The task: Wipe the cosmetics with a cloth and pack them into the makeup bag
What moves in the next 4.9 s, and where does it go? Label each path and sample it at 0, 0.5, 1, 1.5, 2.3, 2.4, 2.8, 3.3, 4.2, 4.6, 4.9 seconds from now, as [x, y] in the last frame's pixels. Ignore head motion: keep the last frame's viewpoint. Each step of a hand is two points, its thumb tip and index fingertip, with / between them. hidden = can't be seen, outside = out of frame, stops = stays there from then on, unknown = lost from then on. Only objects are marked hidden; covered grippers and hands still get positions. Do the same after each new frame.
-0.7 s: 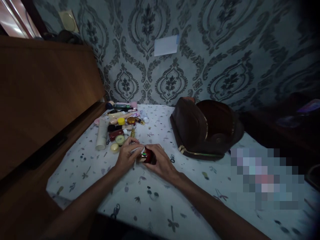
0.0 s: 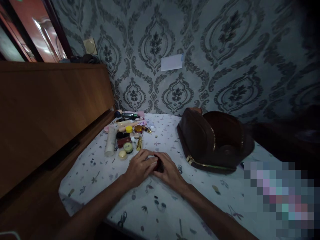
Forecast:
red glass cosmetic jar with metallic lid: [158, 163] [153, 163] [159, 163] [154, 162] [159, 159] [159, 159] [157, 159] [156, 158] [159, 168] [159, 168] [162, 167]
white wiping cloth: [151, 157] [146, 158] [151, 160] [147, 160] [153, 162] [154, 163] [149, 164] [145, 159] [149, 165] [155, 160] [157, 164]
left hand: [155, 163]/[159, 160] [148, 152]/[149, 159] [153, 165]/[160, 160] [146, 161]/[150, 160] [149, 168]/[158, 161] [150, 170]/[160, 164] [144, 166]/[153, 166] [144, 158]/[148, 154] [153, 156]/[147, 165] [155, 159]/[156, 164] [151, 169]/[163, 164]
right hand: [152, 168]/[151, 154] [151, 170]/[150, 154] [153, 169]/[152, 153] [150, 170]/[151, 154] [155, 166]/[155, 149] [156, 166]/[155, 149] [156, 165]/[157, 153] [151, 164]/[152, 154] [159, 179]/[161, 162] [159, 176]/[162, 164] [159, 174]/[161, 160]

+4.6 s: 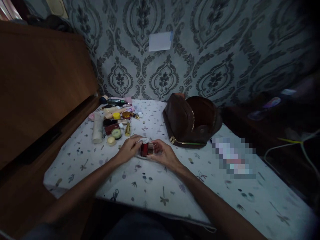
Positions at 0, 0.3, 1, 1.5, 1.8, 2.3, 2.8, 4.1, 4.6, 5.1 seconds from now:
red glass cosmetic jar with metallic lid: [147, 149] [150, 148] [147, 151] [150, 149] [147, 148] [149, 144] [149, 145] [152, 144] [153, 143] [153, 141]
left hand: [143, 141]/[145, 145] [139, 150]/[150, 145] [138, 145]/[146, 143] [138, 150]/[149, 146] [136, 146]/[148, 143] [138, 149]/[148, 145] [138, 146]/[149, 140] [139, 148]/[149, 143] stops
right hand: [147, 155]/[150, 145] [147, 154]/[149, 142] [147, 158]/[147, 143] [147, 154]/[148, 141] [148, 154]/[147, 139] [148, 151]/[150, 140] [149, 150]/[151, 140] [152, 147]/[152, 139] [152, 148]/[153, 137] [155, 142]/[154, 140]

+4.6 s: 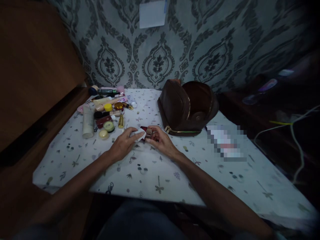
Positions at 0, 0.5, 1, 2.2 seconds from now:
white wiping cloth: [141, 135] [141, 136] [141, 135] [136, 141]
right hand: [146, 139]/[147, 128] [149, 133]/[148, 130] [149, 133]/[149, 128] [147, 135]/[149, 125]

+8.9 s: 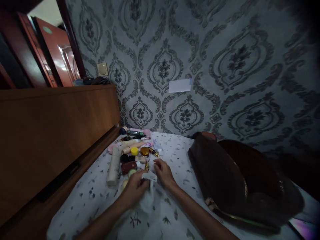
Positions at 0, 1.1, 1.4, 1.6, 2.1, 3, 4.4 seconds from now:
white wiping cloth: [149, 189] hidden hidden hidden [154, 196] [156, 184] [160, 223]
cream jar with dark blue lid: [123, 131] [125, 128] [136, 139] [154, 157] [168, 205] [170, 207] [168, 203]
left hand: [146, 178]/[150, 180] [127, 130]/[124, 128] unknown
right hand: [156, 165]/[153, 163] [152, 166]/[149, 168] [153, 165]/[151, 161] [154, 170]/[161, 153] [159, 214]/[161, 194] [160, 213]/[165, 196] [166, 212]/[169, 189]

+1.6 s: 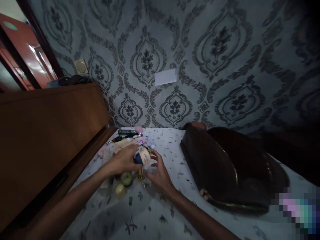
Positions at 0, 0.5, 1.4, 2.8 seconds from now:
white wiping cloth: hidden [145, 199] [148, 184] [154, 227]
cream jar with dark blue lid: [142, 157] [160, 206] [163, 208] [159, 206]
left hand: [141, 164]/[143, 150] [152, 195]/[152, 188] [151, 186]/[156, 180] [163, 212]/[160, 193]
right hand: [146, 169]/[151, 150] [153, 215]/[155, 193] [154, 214]/[159, 195] [159, 214]/[161, 189]

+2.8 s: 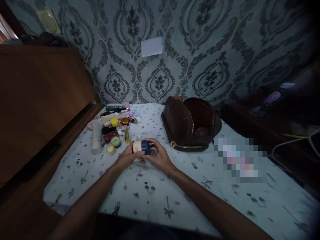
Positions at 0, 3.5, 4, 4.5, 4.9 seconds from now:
cream jar with dark blue lid: [142, 147] [186, 116] [200, 119] [200, 119] hidden
right hand: [142, 154]/[144, 141] [181, 117]/[182, 115] [202, 134]/[198, 134] [204, 154]/[196, 138] [200, 149]/[193, 139]

